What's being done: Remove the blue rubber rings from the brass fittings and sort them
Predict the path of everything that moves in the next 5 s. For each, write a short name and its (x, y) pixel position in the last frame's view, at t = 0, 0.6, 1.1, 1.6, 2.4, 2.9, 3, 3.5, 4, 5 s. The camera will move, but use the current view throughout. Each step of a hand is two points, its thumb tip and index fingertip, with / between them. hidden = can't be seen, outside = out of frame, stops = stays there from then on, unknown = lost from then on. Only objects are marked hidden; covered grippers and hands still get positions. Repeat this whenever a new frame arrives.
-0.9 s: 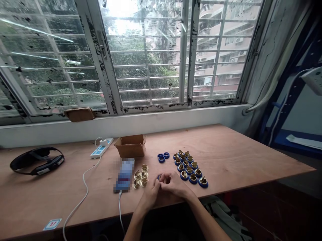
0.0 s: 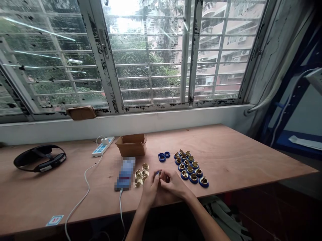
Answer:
brass fitting: (161, 176) hidden hidden (161, 175) (158, 178) (161, 177) (165, 172) (168, 171) (166, 171) hidden
blue rubber ring: (159, 173) (159, 177) (160, 175) (161, 173) (159, 176) (158, 177) (156, 178) (165, 186) (159, 179) (160, 156)
left hand: (159, 175)/(163, 171) (162, 179)/(164, 170) (162, 179)/(166, 170) (160, 173)/(164, 170) (160, 174)/(160, 176) (157, 174)/(161, 175) (155, 174)/(160, 174) (171, 186)/(169, 182) (164, 181)/(161, 172) (163, 159)/(162, 153)
right hand: (160, 181)/(161, 182) (158, 177)/(158, 183) (161, 177)/(163, 184) (161, 179)/(162, 184) (160, 182)/(165, 186) (161, 174)/(163, 179) (165, 169)/(165, 174) (165, 173)/(164, 166) (162, 172)/(160, 167) (162, 177)/(157, 175)

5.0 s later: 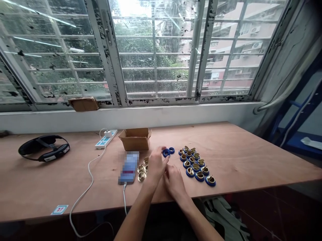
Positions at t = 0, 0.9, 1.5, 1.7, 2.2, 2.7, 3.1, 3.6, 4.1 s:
brass fitting: (190, 171) (191, 172) (170, 172) (167, 172) (167, 172) (166, 173) (168, 175) (168, 175) hidden
blue rubber ring: (190, 173) (191, 175) (174, 176) (167, 176) (167, 174) (166, 173) (168, 173) (167, 173) hidden
left hand: (168, 155)/(168, 149) (195, 179)/(193, 170) (178, 171)/(174, 165) (166, 166)/(168, 166) (165, 168)/(170, 169) (167, 173)/(172, 170) (170, 176)/(174, 171) (170, 179)/(170, 169) (166, 171)/(168, 167)
right hand: (166, 173)/(161, 171) (196, 164)/(194, 167) (189, 165)/(187, 167) (174, 173)/(171, 172) (164, 177)/(163, 179) (168, 179)/(167, 182) (169, 178)/(170, 183) (166, 175)/(170, 181) (164, 167)/(165, 176)

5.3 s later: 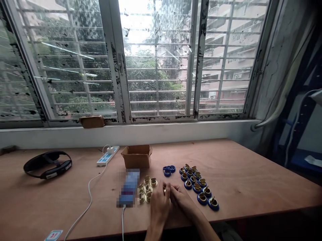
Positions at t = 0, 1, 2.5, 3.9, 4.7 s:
left hand: (168, 184)/(170, 189) (162, 186)/(163, 183) (165, 187)/(169, 188) (166, 186)/(169, 181) (167, 191)/(166, 181)
right hand: (167, 183)/(167, 196) (163, 195)/(164, 198) (165, 186)/(168, 197) (166, 191)/(167, 193) (164, 187)/(160, 191)

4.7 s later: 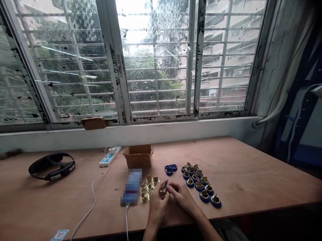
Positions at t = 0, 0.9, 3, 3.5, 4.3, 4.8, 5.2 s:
brass fitting: (165, 188) (176, 183) (157, 188) stops
blue rubber ring: (166, 185) (169, 201) (176, 171) stops
brass fitting: (190, 181) (190, 181) hidden (175, 186) (168, 186) stops
blue rubber ring: (190, 184) (190, 184) hidden (176, 188) (168, 184) stops
left hand: (170, 189)/(168, 180) (168, 186)/(172, 196) unknown
right hand: (167, 186)/(163, 190) (169, 185)/(175, 183) (181, 206)/(182, 210) (177, 193)/(178, 194) (168, 182)/(168, 190) stops

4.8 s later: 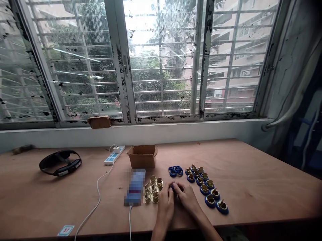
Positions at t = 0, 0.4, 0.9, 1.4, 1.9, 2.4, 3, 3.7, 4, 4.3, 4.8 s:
left hand: (173, 187)/(177, 184) (175, 188)/(177, 182) (175, 188)/(176, 182) (171, 184)/(175, 189) (168, 185)/(170, 186) (171, 186)/(176, 183) (171, 189)/(174, 187) (168, 186)/(170, 186) (167, 185)/(169, 184) (173, 187)/(174, 189) (174, 189)/(177, 188)
right hand: (173, 184)/(171, 190) (173, 183)/(172, 191) (173, 184)/(172, 191) (170, 192)/(171, 197) (171, 195)/(171, 199) (174, 193)/(172, 195) (172, 195)/(172, 198) (170, 193)/(171, 198) (170, 192)/(170, 197) (171, 184)/(171, 194) (170, 185)/(170, 193)

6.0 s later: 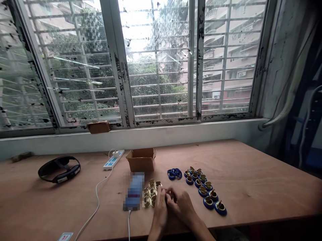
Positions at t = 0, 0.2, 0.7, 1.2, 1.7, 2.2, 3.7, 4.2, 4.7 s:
brass fitting: (170, 194) (168, 193) (164, 192) (166, 191) (169, 188) (170, 189) (163, 194) (164, 194) (152, 210)
blue rubber ring: (167, 197) (167, 195) (167, 192) (167, 189) (166, 190) (165, 188) (175, 165) (176, 168) (177, 171)
left hand: (165, 188)/(168, 192) (166, 188)/(168, 192) (171, 191)/(171, 188) (168, 190)/(168, 185) (171, 189)/(170, 185) (167, 189)/(165, 183) (176, 168)/(178, 162) (181, 171)/(179, 165) (184, 192)/(187, 196)
right hand: (168, 196)/(166, 195) (169, 194)/(166, 195) (168, 188)/(167, 195) (168, 189)/(168, 194) (171, 187)/(172, 191) (172, 184)/(167, 187) (161, 213)/(159, 216) (167, 204)/(166, 205) (212, 207)/(204, 201)

